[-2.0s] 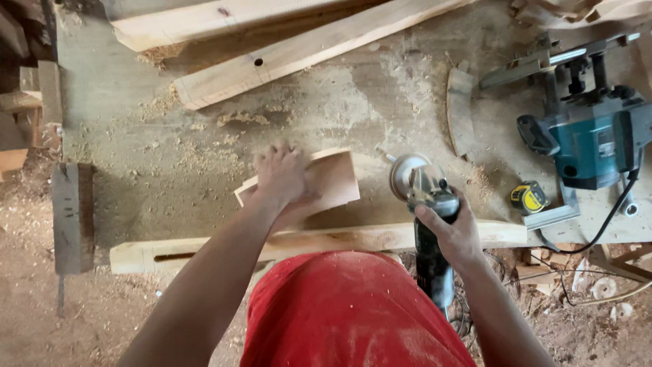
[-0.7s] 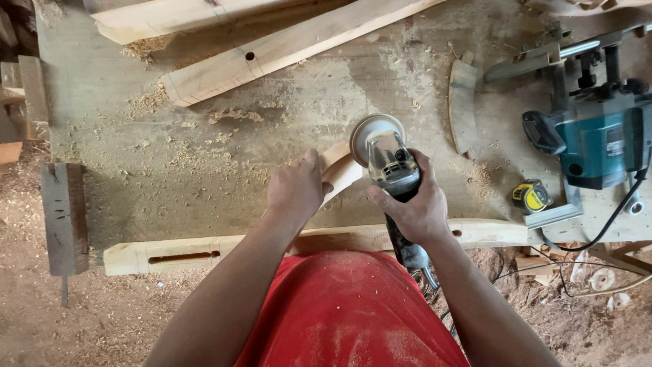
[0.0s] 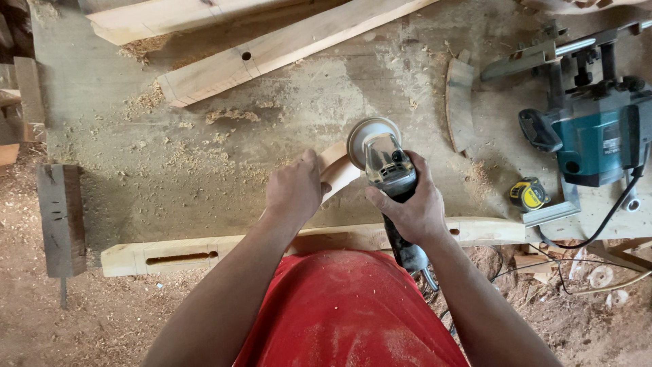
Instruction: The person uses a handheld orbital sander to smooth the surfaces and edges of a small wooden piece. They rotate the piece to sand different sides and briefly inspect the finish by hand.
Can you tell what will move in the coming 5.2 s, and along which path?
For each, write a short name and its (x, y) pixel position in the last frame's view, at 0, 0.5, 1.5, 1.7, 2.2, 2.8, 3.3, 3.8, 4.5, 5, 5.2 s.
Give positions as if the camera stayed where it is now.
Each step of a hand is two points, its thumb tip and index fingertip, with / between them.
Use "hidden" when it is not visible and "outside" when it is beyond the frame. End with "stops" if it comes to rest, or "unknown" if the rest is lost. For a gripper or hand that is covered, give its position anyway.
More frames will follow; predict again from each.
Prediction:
angle grinder with sanding disc: (393, 188) (395, 188) (390, 183) (389, 184) (391, 187) (401, 186) (404, 187) (409, 190) (438, 205) (430, 198) (427, 199)
small curved wooden piece with tenons: (316, 186) (317, 186) (316, 187) (317, 188) (316, 187) (315, 187) (314, 185) (315, 189) (315, 186) (313, 158) (315, 160)
left hand: (332, 184)/(307, 171) (333, 185)/(307, 173) (333, 189)/(300, 169) (332, 189)/(299, 166) (333, 188)/(299, 167) (328, 184)/(308, 169) (325, 184)/(307, 169) (325, 187)/(307, 170) (319, 197)/(326, 164) (315, 180)/(327, 136) (314, 182)/(329, 139)
right hand: (368, 193)/(408, 154) (369, 192)/(408, 154) (368, 188)/(406, 147) (367, 189)/(404, 147) (371, 193)/(403, 154) (378, 188)/(412, 149) (381, 188)/(414, 150) (387, 189)/(416, 154) (426, 190)/(443, 171) (415, 187)/(435, 162) (412, 185)/(429, 159)

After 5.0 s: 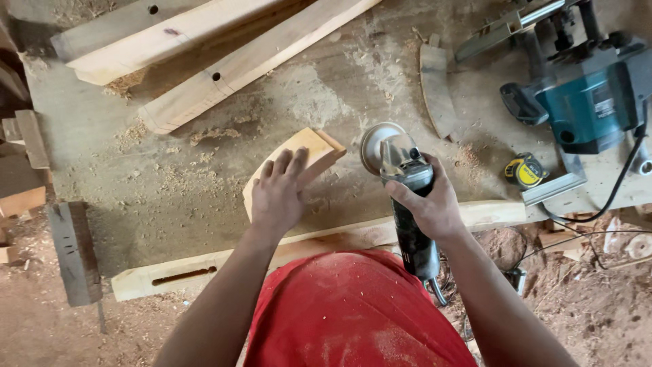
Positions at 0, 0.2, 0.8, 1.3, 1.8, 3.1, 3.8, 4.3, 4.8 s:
angle grinder with sanding disc: (410, 197) (407, 198) (391, 197) (389, 198) (390, 199) (391, 200) (401, 194) (404, 188) (430, 192)
left hand: (297, 192)/(302, 148) (297, 194)/(304, 151) (299, 195)/(302, 152) (296, 194)/(303, 151) (296, 195)/(302, 151) (299, 195)/(303, 150) (304, 196)/(306, 156) (295, 193)/(306, 156) (290, 180)/(290, 148)
right hand: (390, 188)/(413, 160) (385, 187)/(406, 158) (366, 192)/(395, 159) (365, 193)/(395, 160) (364, 192)/(395, 160) (367, 197)/(396, 163) (378, 184)/(399, 159) (377, 182)/(395, 154) (416, 168)/(418, 158)

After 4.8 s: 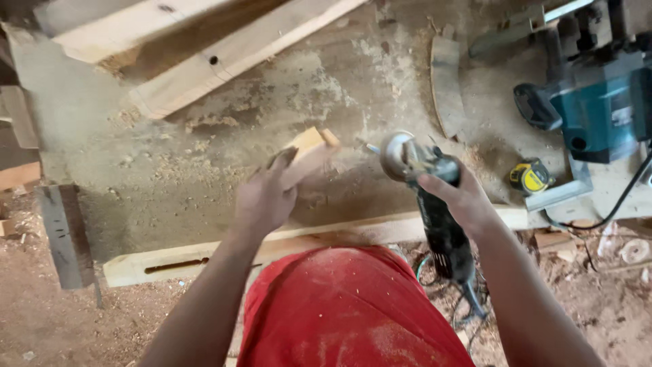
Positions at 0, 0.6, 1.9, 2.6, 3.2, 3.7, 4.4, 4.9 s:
angle grinder with sanding disc: (436, 202) (456, 215) (479, 166) (426, 128) (431, 112) (400, 135) stops
small curved wooden piece with tenons: (291, 166) (302, 184) (264, 180) (264, 180) (275, 188) (221, 238) (77, 303) (92, 294)
left hand: (293, 181)/(294, 148) (276, 218)/(287, 173) (445, 262)/(436, 190) (447, 198)/(412, 185) (262, 163)/(284, 164) (243, 230)/(246, 213) (106, 281)/(107, 244) (119, 272)/(124, 234)
right hand: (422, 176)/(425, 164) (457, 190)/(442, 185) (520, 108)/(462, 118) (408, 145)/(410, 140) (424, 137)/(447, 106) (402, 159)/(409, 135) (165, 272)/(176, 247) (167, 269)/(179, 236)

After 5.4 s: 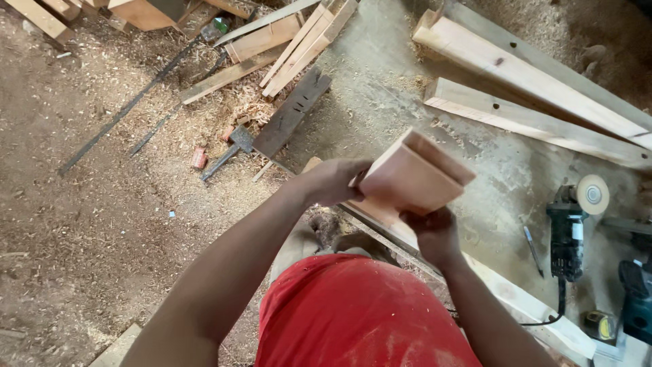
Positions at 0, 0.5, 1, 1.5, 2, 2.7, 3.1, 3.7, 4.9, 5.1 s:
small curved wooden piece with tenons: (407, 178) (410, 187) (414, 169) (390, 172) (349, 168) (378, 176) (382, 182) (385, 182) (358, 141) (367, 158)
left hand: (359, 200)/(377, 164) (361, 204)/(377, 169) (379, 205)/(377, 169) (365, 165)/(379, 176) (345, 166)/(354, 164) (361, 192)/(327, 177) (370, 196)/(332, 180) (367, 194)/(326, 181) (309, 151)/(306, 146) (310, 149)/(305, 146)
right hand: (402, 218)/(406, 207) (399, 225)/(403, 216) (455, 200)/(457, 164) (415, 134)/(415, 79) (366, 152)/(363, 142) (410, 175)/(405, 161) (415, 180)/(418, 167) (421, 172)/(422, 159) (374, 133)/(390, 102) (392, 159)/(404, 117)

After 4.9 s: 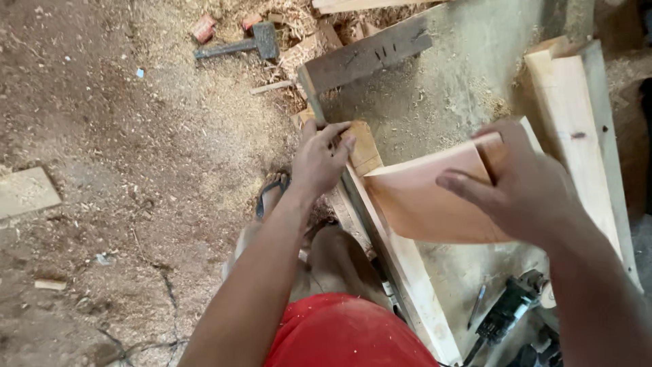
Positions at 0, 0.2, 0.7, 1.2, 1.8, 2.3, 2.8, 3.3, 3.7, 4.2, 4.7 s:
small curved wooden piece with tenons: (440, 194) (440, 218) (520, 267) (486, 278) (495, 316) (489, 302) (494, 303) (513, 318) (522, 343) (520, 344) (511, 315)
left hand: (352, 140)/(346, 127) (351, 137)/(344, 124) (349, 137)/(342, 125) (493, 318)/(498, 267) outside (504, 359)/outside (512, 352)/(532, 330) outside/(566, 343) outside outside (543, 358)/(564, 319)
right hand: (451, 183)/(486, 155) (454, 224)/(495, 186) (514, 293)/(552, 258) (525, 356)/(507, 303) outside/(538, 301) (521, 336)/(529, 293) (507, 348)/(519, 328) outside/(545, 358) outside/(538, 337) (528, 363)/(535, 327) outside/(552, 363)

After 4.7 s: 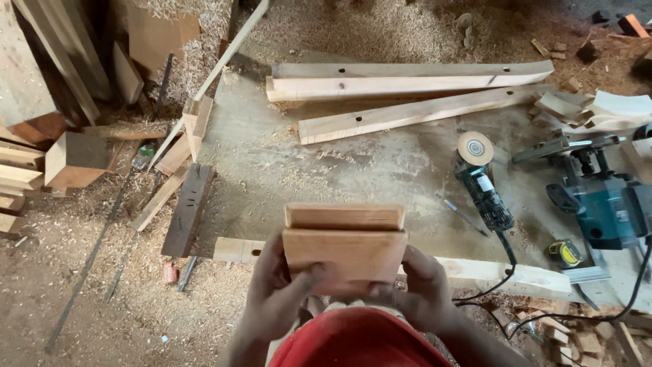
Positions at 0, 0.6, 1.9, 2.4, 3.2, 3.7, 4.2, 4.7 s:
angle grinder with sanding disc: (483, 185) (483, 185) (463, 197) (526, 246) outside (497, 361) (421, 332) (404, 328)
small curved wooden piece with tenons: (344, 250) (351, 248) (372, 250) (380, 244) (380, 244) (380, 244) (388, 248) (390, 249)
left hand: (317, 271)/(311, 234) (326, 247)/(312, 213) (377, 268)/(407, 268) (481, 319)/(458, 278) outside (367, 261)/(364, 253) (413, 240)/(407, 219) (414, 240)/(406, 221)
right hand: (374, 292)/(374, 253) (358, 295)/(387, 289) (448, 201)/(461, 180) (507, 244)/(523, 238) (554, 357)/(521, 344) (507, 357)/(494, 343) (403, 352)/(427, 317) (385, 351)/(409, 315)

